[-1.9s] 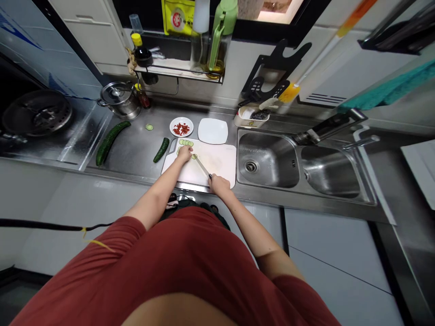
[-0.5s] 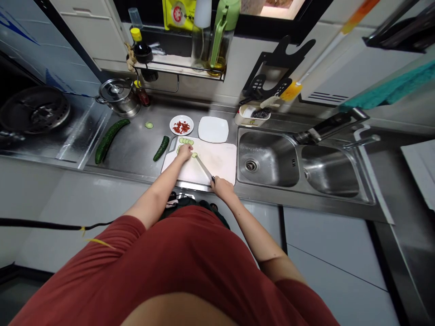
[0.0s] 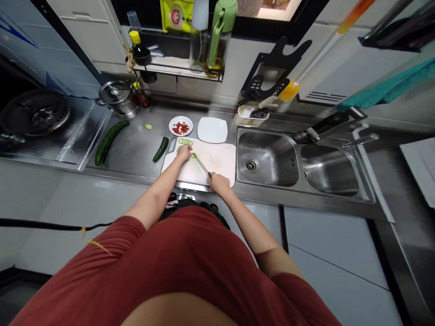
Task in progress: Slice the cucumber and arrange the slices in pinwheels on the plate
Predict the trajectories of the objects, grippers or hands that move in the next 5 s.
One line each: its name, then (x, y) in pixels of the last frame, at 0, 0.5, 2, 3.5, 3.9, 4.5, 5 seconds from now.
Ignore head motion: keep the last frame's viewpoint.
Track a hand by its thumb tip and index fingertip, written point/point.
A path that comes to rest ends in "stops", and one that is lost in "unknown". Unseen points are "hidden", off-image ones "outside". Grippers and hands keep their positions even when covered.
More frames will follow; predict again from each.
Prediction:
black-handled kitchen knife: (203, 168) (205, 166) (216, 165) stops
round cucumber slice: (193, 156) (194, 155) (195, 155) (194, 157) (184, 155) (178, 154) (178, 154)
left hand: (190, 154)/(192, 151) (190, 154)/(192, 151) (193, 156)/(194, 154) (191, 154)/(194, 153) (180, 154)/(183, 151) (173, 153)/(175, 150) (174, 155)/(177, 154)
right hand: (209, 178)/(212, 178) (211, 175)/(214, 175) (218, 178)/(220, 180) stops

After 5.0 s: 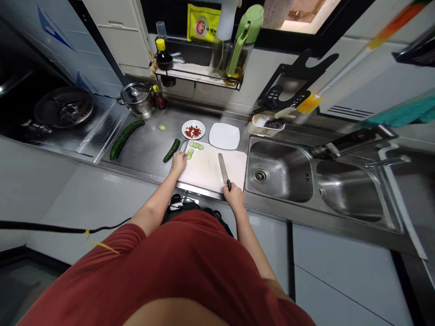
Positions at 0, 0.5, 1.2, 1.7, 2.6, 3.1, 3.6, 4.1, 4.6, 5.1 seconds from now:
black-handled kitchen knife: (224, 172) (225, 171) (224, 171) (224, 170) (216, 175) stops
round cucumber slice: (201, 148) (201, 148) (202, 148) (204, 155) (205, 159) stops
left hand: (184, 157)/(187, 157) (196, 151)/(197, 147) (199, 148)/(201, 146) (201, 155)/(201, 152) stops
right hand: (226, 186)/(229, 187) (226, 185)/(228, 187) (226, 185)/(228, 187) (226, 185)/(227, 187) (221, 189)/(224, 190) stops

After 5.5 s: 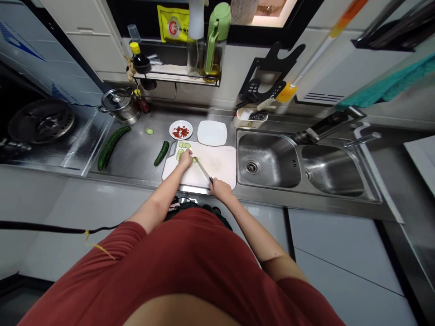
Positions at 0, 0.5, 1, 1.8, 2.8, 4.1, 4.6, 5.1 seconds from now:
black-handled kitchen knife: (205, 171) (207, 175) (205, 171) (206, 170) (207, 171) (216, 168) stops
round cucumber slice: (195, 159) (196, 160) (195, 160) (195, 159) (195, 159) (196, 159) (194, 161) (180, 160)
left hand: (191, 157)/(192, 154) (190, 157)/(192, 154) (191, 157)/(192, 154) (191, 158)/(192, 154) (191, 157)/(192, 155) (194, 160)/(195, 158) (192, 161)/(191, 161) (177, 160)/(178, 160)
right hand: (211, 184)/(214, 184) (213, 188)/(217, 188) (211, 184)/(214, 184) (213, 181)/(215, 181) (214, 184)/(217, 184) (219, 180)/(223, 183) stops

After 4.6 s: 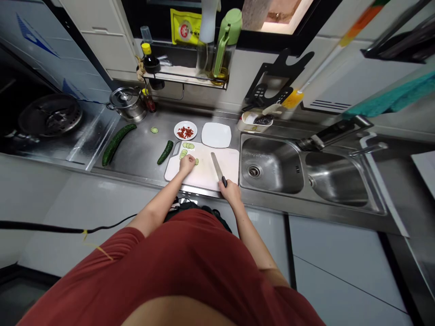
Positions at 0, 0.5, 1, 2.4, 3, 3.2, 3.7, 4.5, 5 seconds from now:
black-handled kitchen knife: (219, 169) (219, 170) (219, 170) (220, 169) (219, 170) (219, 170) (217, 172) (210, 176) (209, 175)
round cucumber slice: (196, 162) (183, 160) (182, 158) hidden hidden hidden hidden hidden hidden
round cucumber slice: (192, 146) (192, 146) (192, 146) (192, 146) (197, 156) (197, 161) stops
left hand: (195, 161)/(194, 161) (180, 160)/(181, 159) (178, 160)/(179, 156) (190, 148)/(191, 145) (195, 154)/(198, 153) (197, 159)/(200, 160) (195, 159)/(196, 156) stops
right hand: (221, 181)/(225, 185) (221, 182)/(225, 185) (221, 182)/(224, 185) (221, 182)/(225, 186) (221, 182)/(224, 185) (221, 182)/(224, 185) (220, 183)/(224, 187) (215, 189)/(219, 191) (215, 189)/(219, 190)

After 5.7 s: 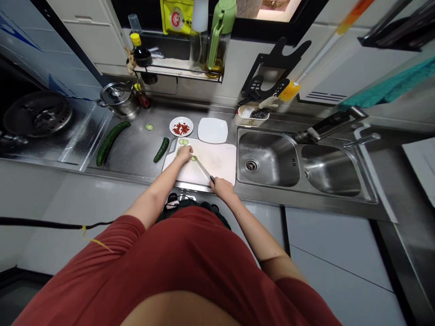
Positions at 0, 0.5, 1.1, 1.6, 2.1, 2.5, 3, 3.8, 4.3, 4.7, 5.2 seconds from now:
black-handled kitchen knife: (205, 170) (207, 174) (206, 173) (205, 170) (205, 170) (205, 169) (206, 171) (208, 175) (210, 176) (216, 171) (217, 168)
right hand: (211, 182)/(214, 183) (213, 186)/(218, 188) (212, 185)/(217, 186) (211, 182)/(215, 183) (211, 182)/(215, 183) (211, 181)/(215, 183) (212, 183)/(216, 185) (215, 187)/(219, 189) (215, 189)/(220, 191) (220, 184)/(224, 187) (220, 180)/(224, 183)

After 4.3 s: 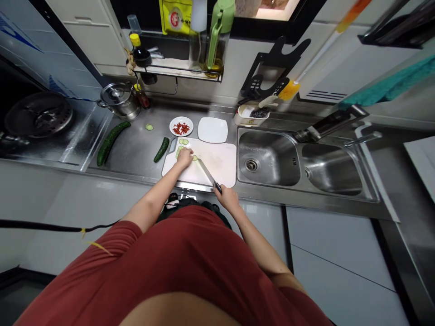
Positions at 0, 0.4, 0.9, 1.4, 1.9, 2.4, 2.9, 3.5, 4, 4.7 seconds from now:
black-handled kitchen knife: (210, 176) (216, 171) (217, 168) stops
round cucumber slice: (195, 158) (195, 157) (196, 159) (189, 161) (179, 158) (179, 158) hidden hidden hidden hidden
round cucumber slice: (186, 142) (186, 142) (186, 142) (186, 142) (186, 142) (186, 142) (186, 142) (186, 143) (189, 150) (193, 159)
left hand: (192, 157)/(193, 154) (193, 158)/(195, 157) (193, 158)/(195, 156) (187, 158)/(189, 156) (175, 157)/(176, 153) (174, 159)/(175, 155) (180, 149)/(180, 146) (186, 144)/(184, 141) unknown
right hand: (215, 189)/(220, 190) (220, 183)/(224, 186) (220, 180)/(225, 183) stops

